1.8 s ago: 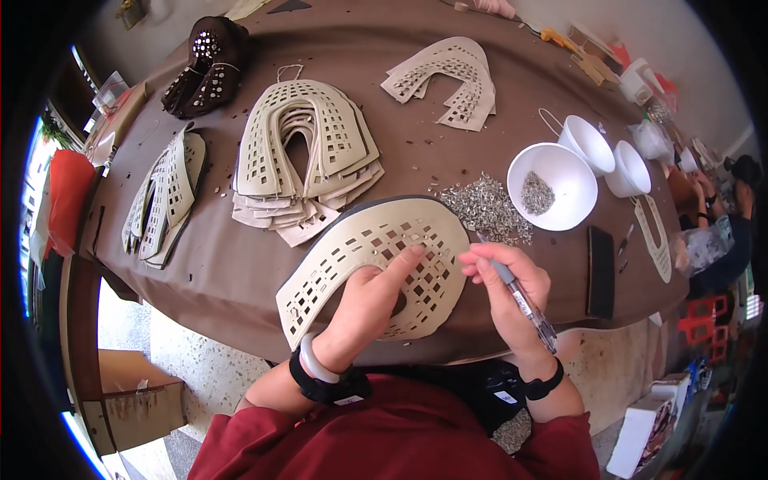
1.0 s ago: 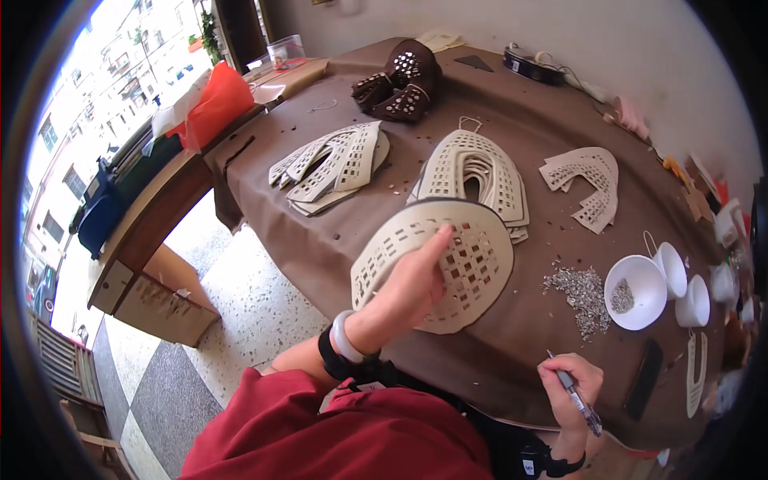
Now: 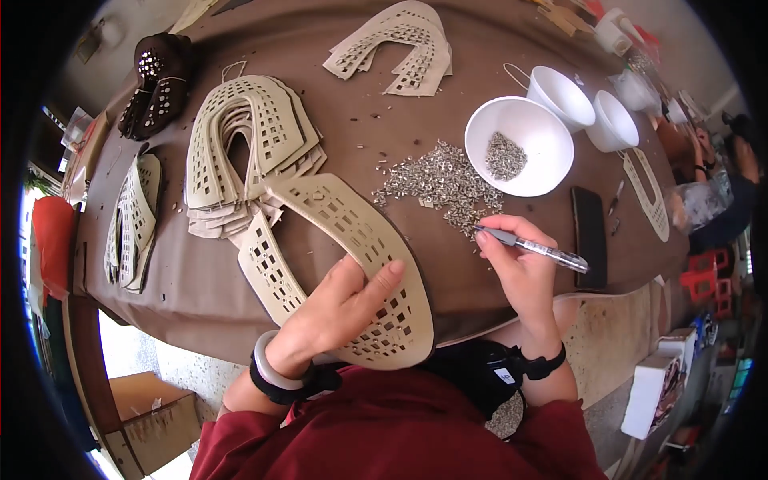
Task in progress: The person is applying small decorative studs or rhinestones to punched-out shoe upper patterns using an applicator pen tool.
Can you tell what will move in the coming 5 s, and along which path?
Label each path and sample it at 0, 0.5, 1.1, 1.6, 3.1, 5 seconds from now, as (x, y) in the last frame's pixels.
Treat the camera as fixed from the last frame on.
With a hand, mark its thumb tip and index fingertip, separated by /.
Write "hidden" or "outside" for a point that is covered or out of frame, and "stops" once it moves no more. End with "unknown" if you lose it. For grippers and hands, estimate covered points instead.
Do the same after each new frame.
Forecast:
gray and clear applicator pen: (532, 246) (501, 258) (520, 243) (507, 257) (481, 268) (538, 234)
beige perforated shoe upper with dark edge: (372, 270) (380, 260) (387, 255) (390, 256) (400, 249) (410, 246)
left hand: (402, 275)/(404, 265) (399, 268)/(403, 253) (400, 269)/(401, 240) (393, 270)/(400, 238) (405, 281)/(419, 257) (408, 266)/(422, 242)
right hand: (483, 234)/(484, 221) (470, 235)/(470, 221) (474, 231)/(474, 218) (474, 228)/(471, 216) (418, 265)/(417, 251) (502, 216)/(504, 204)

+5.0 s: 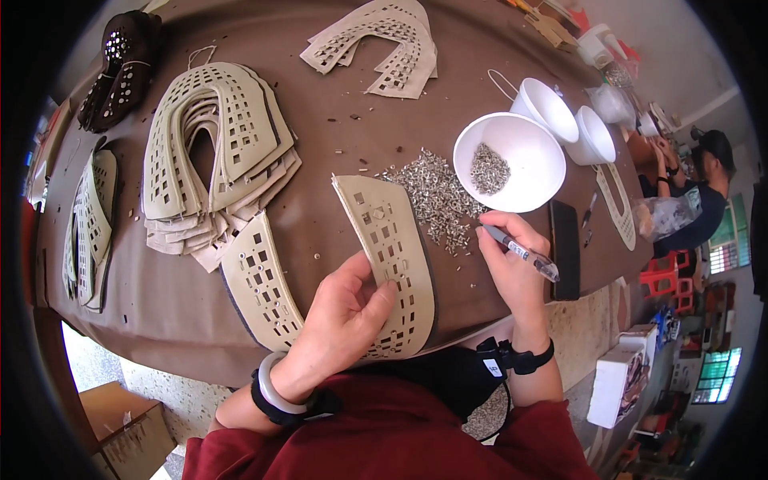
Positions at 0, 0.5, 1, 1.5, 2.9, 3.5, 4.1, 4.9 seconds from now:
gray and clear applicator pen: (520, 250) (531, 247) (524, 245) (534, 250) (480, 276) (453, 326) (528, 263) (526, 265)
beige perforated shoe upper with dark edge: (394, 264) (396, 264) (399, 264) (405, 267) (402, 251) (409, 244) (400, 273) (406, 274)
left hand: (393, 286)/(405, 259) (394, 284)/(405, 256) (395, 283)/(405, 257) (397, 282)/(405, 254) (401, 290)/(411, 265) (397, 297)/(409, 279) (394, 281)/(404, 264) (398, 284)/(407, 259)
right hand: (484, 230)/(487, 219) (486, 233)/(485, 223) (482, 227)/(484, 217) (487, 234)/(489, 221) (414, 277)/(413, 261) (408, 289)/(408, 278) (491, 243)/(494, 231) (466, 260)/(465, 246)

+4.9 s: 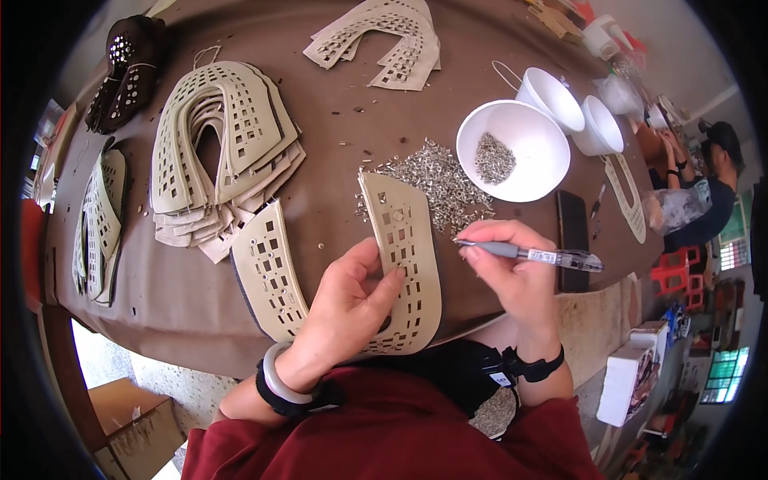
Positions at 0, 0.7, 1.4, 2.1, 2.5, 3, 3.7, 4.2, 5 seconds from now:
gray and clear applicator pen: (532, 254) (491, 260) (528, 257) (527, 239) (522, 238) (488, 280) (474, 296) (503, 284) (538, 249)
beige perforated shoe upper with dark edge: (410, 264) (406, 257) (405, 272) (414, 270) (415, 273) (408, 293) (411, 312) (421, 287) (413, 273)
left hand: (402, 273)/(411, 249) (403, 280)/(413, 252) (395, 284)/(406, 247) (395, 242)/(413, 268) (404, 264)/(416, 252) (405, 271)/(412, 257) (406, 279)/(410, 258) (416, 288)/(420, 268) (400, 256)/(411, 248)
right hand: (470, 249)/(470, 235) (423, 259)/(423, 243) (471, 248)/(471, 234) (486, 225)/(487, 211) (485, 223)/(484, 211) (421, 269)/(418, 257) (416, 275)/(412, 261) (436, 264)/(441, 243) (496, 229)/(496, 211)

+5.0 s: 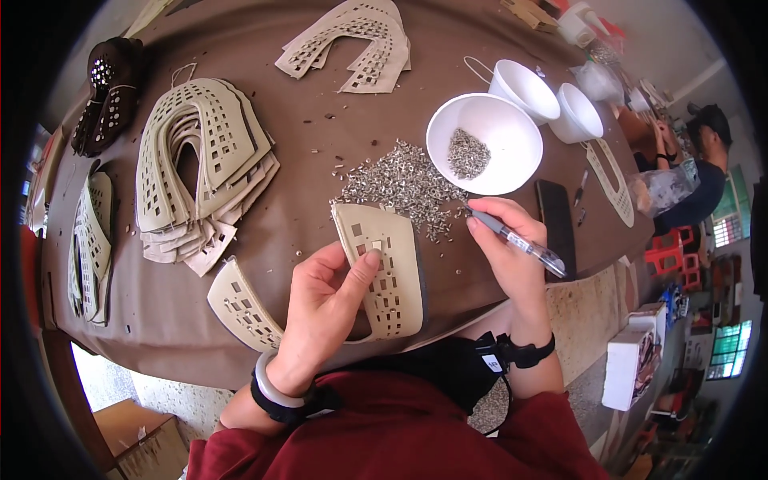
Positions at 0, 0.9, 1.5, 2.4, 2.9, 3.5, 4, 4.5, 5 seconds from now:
gray and clear applicator pen: (517, 240) (486, 248) (497, 247) (455, 280) (501, 250) (493, 252) (499, 265) (499, 256) (468, 265)
beige perforated shoe upper with dark edge: (390, 274) (388, 280) (391, 281) (387, 295) (251, 334) (91, 226) (85, 228) stops
beige perforated shoe upper with dark edge: (198, 104) (198, 104) (198, 104) (198, 104) (198, 104) (198, 104) (198, 104) (189, 112) (192, 126)
left hand: (375, 257)/(387, 249) (377, 267)/(386, 250) (383, 270)/(387, 246) (383, 276)/(389, 252) (257, 318)/(257, 282) (59, 233)/(63, 234) (171, 168)/(148, 186) (148, 178)/(141, 191) (159, 208)/(165, 194)
right hand: (473, 223)/(472, 206) (454, 227)/(452, 214) (433, 254)/(427, 236) (397, 266)/(390, 253) (453, 255)/(457, 241) (442, 255)/(445, 241) (447, 260)/(450, 244) (447, 244)/(448, 227) (423, 254)/(422, 238)

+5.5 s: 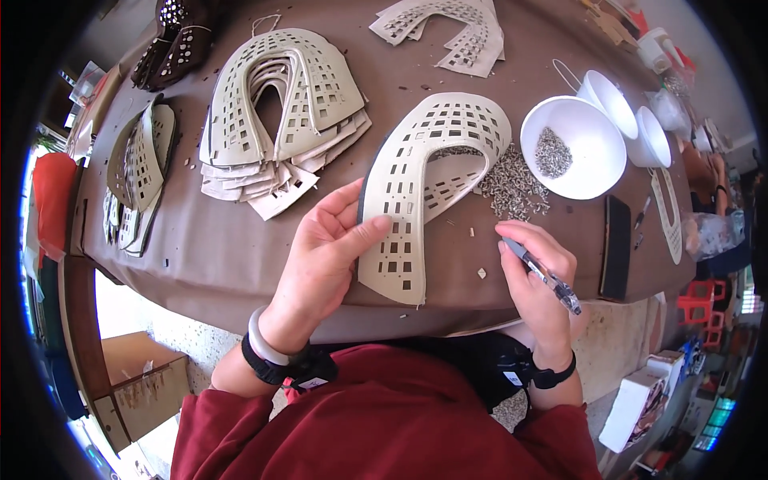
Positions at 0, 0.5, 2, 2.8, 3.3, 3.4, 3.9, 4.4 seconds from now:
gray and clear applicator pen: (541, 271) (553, 276) (524, 278) (510, 283) (501, 277) (532, 266) (556, 250) (526, 252)
beige perforated shoe upper with dark edge: (414, 156) (380, 149) (415, 139) (416, 140) (396, 135) (395, 133) (401, 135) (395, 139)
left hand: (385, 222)/(372, 178) (381, 219)/(365, 169) (427, 236)/(412, 179) (423, 234)/(413, 184) (416, 237)/(410, 197) (415, 233)/(409, 196) (420, 230)/(414, 194) (415, 230)/(402, 190)
right hand: (507, 243)/(505, 228) (508, 255)/(506, 238) (467, 256)/(464, 237) (451, 262)/(448, 247) (441, 256)/(443, 235) (470, 252)/(471, 228) (522, 228)/(522, 213) (520, 226)/(519, 212)

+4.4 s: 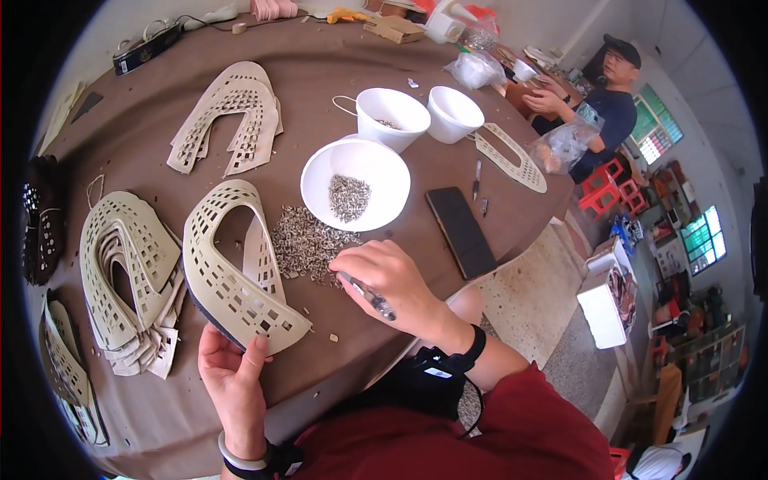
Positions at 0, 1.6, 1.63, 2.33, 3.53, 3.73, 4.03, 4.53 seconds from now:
gray and clear applicator pen: (366, 294) (326, 311) (326, 314) (358, 310) (397, 49) (402, 42) (384, 54) (323, 79)
beige perforated shoe upper with dark edge: (216, 264) (211, 266) (213, 266) (229, 271) (154, 237) stops
left hand: (260, 337)/(236, 309) (272, 349)/(243, 304) (270, 350)/(241, 306) (267, 338)/(252, 316) (107, 334)/(65, 293) (156, 357)/(109, 312) (224, 373)/(201, 341) (211, 366)/(192, 334)
right hand: (349, 276)/(339, 267) (282, 335)/(267, 322) (281, 335)/(266, 322) (305, 328)/(292, 314) (349, 75)/(350, 79) (355, 63)/(357, 67) (347, 74)/(353, 77) (316, 106)/(321, 101)

